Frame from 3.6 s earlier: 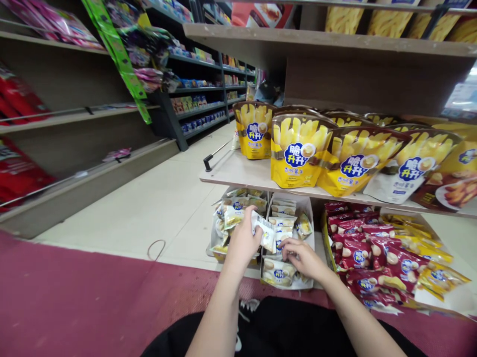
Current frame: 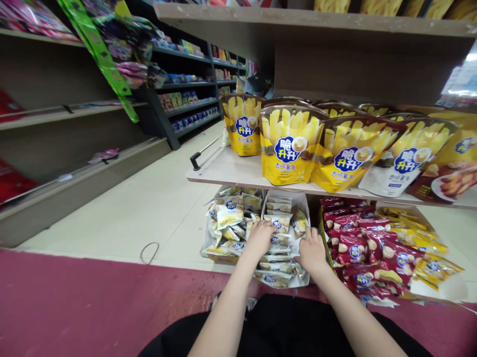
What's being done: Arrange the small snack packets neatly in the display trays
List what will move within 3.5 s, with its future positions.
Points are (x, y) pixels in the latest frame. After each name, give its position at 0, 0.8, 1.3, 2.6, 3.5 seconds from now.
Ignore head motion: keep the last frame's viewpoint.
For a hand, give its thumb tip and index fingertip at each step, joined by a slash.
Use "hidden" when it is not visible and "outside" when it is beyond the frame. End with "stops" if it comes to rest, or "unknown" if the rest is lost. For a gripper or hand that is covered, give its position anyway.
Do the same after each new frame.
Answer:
small white and yellow snack packet: (300, 224) (279, 224) (278, 216) (276, 225) (279, 227)
left hand: (269, 237)/(279, 235) (275, 239)/(271, 222) (279, 227)/(276, 210) (266, 221)/(269, 217) (269, 232)/(277, 232)
right hand: (296, 257)/(301, 247) (287, 212)/(279, 206) (288, 223)/(290, 211) (291, 219)/(284, 216) (292, 223)/(287, 222)

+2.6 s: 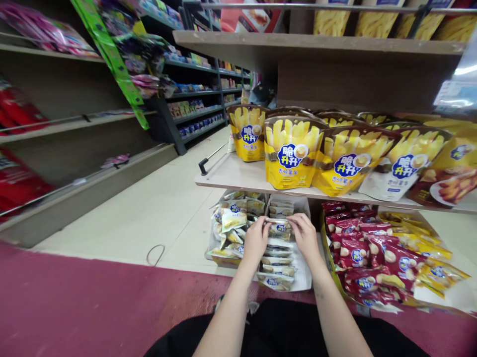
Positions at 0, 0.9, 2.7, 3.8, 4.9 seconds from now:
left hand: (269, 224)/(272, 220) (272, 235)/(280, 235) (262, 227)/(260, 229) (261, 235)/(261, 238) (261, 236)/(262, 238)
right hand: (293, 223)/(286, 219) (294, 227)/(289, 225) (287, 199)/(289, 202) (284, 204)/(288, 211) (279, 226)/(283, 221)

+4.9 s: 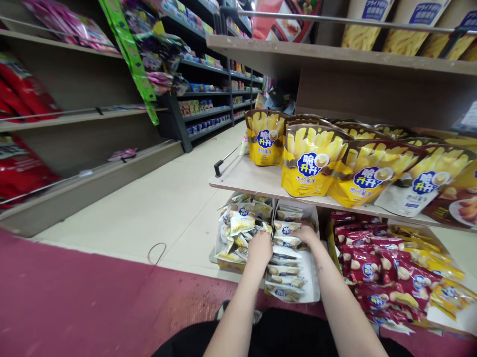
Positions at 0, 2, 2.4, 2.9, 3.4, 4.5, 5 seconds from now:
left hand: (270, 242)/(270, 244) (274, 255)/(285, 249) (279, 245)/(286, 241) (284, 259)/(286, 254) (282, 248)/(286, 243) (282, 268)/(284, 255) (283, 269)/(286, 256)
right hand: (287, 233)/(291, 228) (308, 244)/(290, 249) (309, 245)/(289, 248) (287, 269)/(290, 272) (297, 253)/(283, 270) (310, 257)/(301, 244) (313, 239)/(309, 240)

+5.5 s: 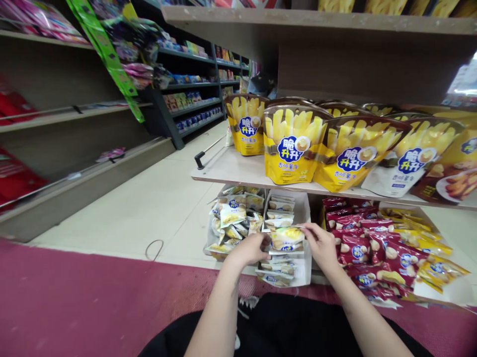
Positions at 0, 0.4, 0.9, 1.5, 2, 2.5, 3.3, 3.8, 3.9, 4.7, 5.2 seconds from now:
small white and yellow snack packet: (287, 239) (277, 242) (279, 246) hidden hidden hidden hidden hidden hidden hidden hidden
small white and yellow snack packet: hidden hidden hidden hidden hidden hidden (302, 205) (295, 209) (294, 210) (305, 223) (287, 229)
left hand: (267, 260)/(271, 246) (265, 249)/(269, 242) (267, 252)/(272, 243) (249, 247)/(255, 246) (271, 241)/(270, 243) (262, 232)/(265, 231) (258, 228)/(261, 228) (264, 235)/(268, 235) (273, 241)/(276, 238) (286, 237)/(285, 230) (281, 240)/(277, 231)
right hand: (308, 228)/(303, 227) (283, 246)/(283, 243) (291, 257)/(289, 248) (320, 244)/(314, 239) (304, 256)/(290, 245) (300, 250)/(294, 253) (313, 210)/(309, 211) unknown

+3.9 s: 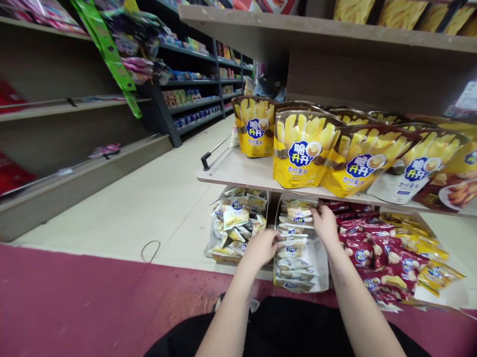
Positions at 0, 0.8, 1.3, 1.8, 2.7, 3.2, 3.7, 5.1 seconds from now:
small white and yellow snack packet: (300, 213) (312, 227) (293, 233) (294, 241) (290, 241) (289, 242) (289, 242) hidden
left hand: (278, 244)/(280, 241) (292, 241)/(291, 234) (286, 243)/(282, 234) (281, 250)/(286, 240) (272, 249)/(278, 240) (266, 251)/(270, 252) (268, 249)/(272, 251) (276, 244)/(285, 244)
right hand: (312, 206)/(311, 208) (326, 229)/(322, 228) (310, 293)/(312, 277) (301, 281)/(298, 280) (295, 269)/(301, 271) (309, 251)/(284, 263) (313, 244)/(292, 251) (301, 238)/(293, 231)

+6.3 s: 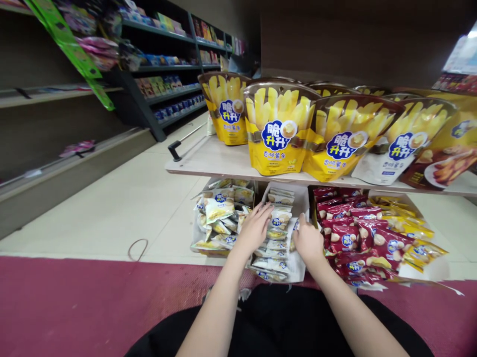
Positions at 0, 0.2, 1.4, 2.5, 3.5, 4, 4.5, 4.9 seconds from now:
white display tray with a row of snack packets: (282, 233) (282, 233) (282, 233) (280, 234) (295, 236) (298, 234) (298, 237) (296, 239)
left hand: (269, 219)/(276, 209) (267, 222)/(274, 216) (251, 215)/(263, 207) (254, 212)/(259, 209) (273, 234)/(276, 227) (279, 234)/(280, 228) (169, 239)/(171, 234) (196, 234)/(200, 227)
right hand: (299, 230)/(301, 215) (290, 238)/(295, 217) (287, 197)/(292, 193) (297, 201)/(297, 199) (327, 270)/(321, 252) (326, 277)/(324, 253) (329, 279)/(324, 261) (244, 251)/(240, 242)

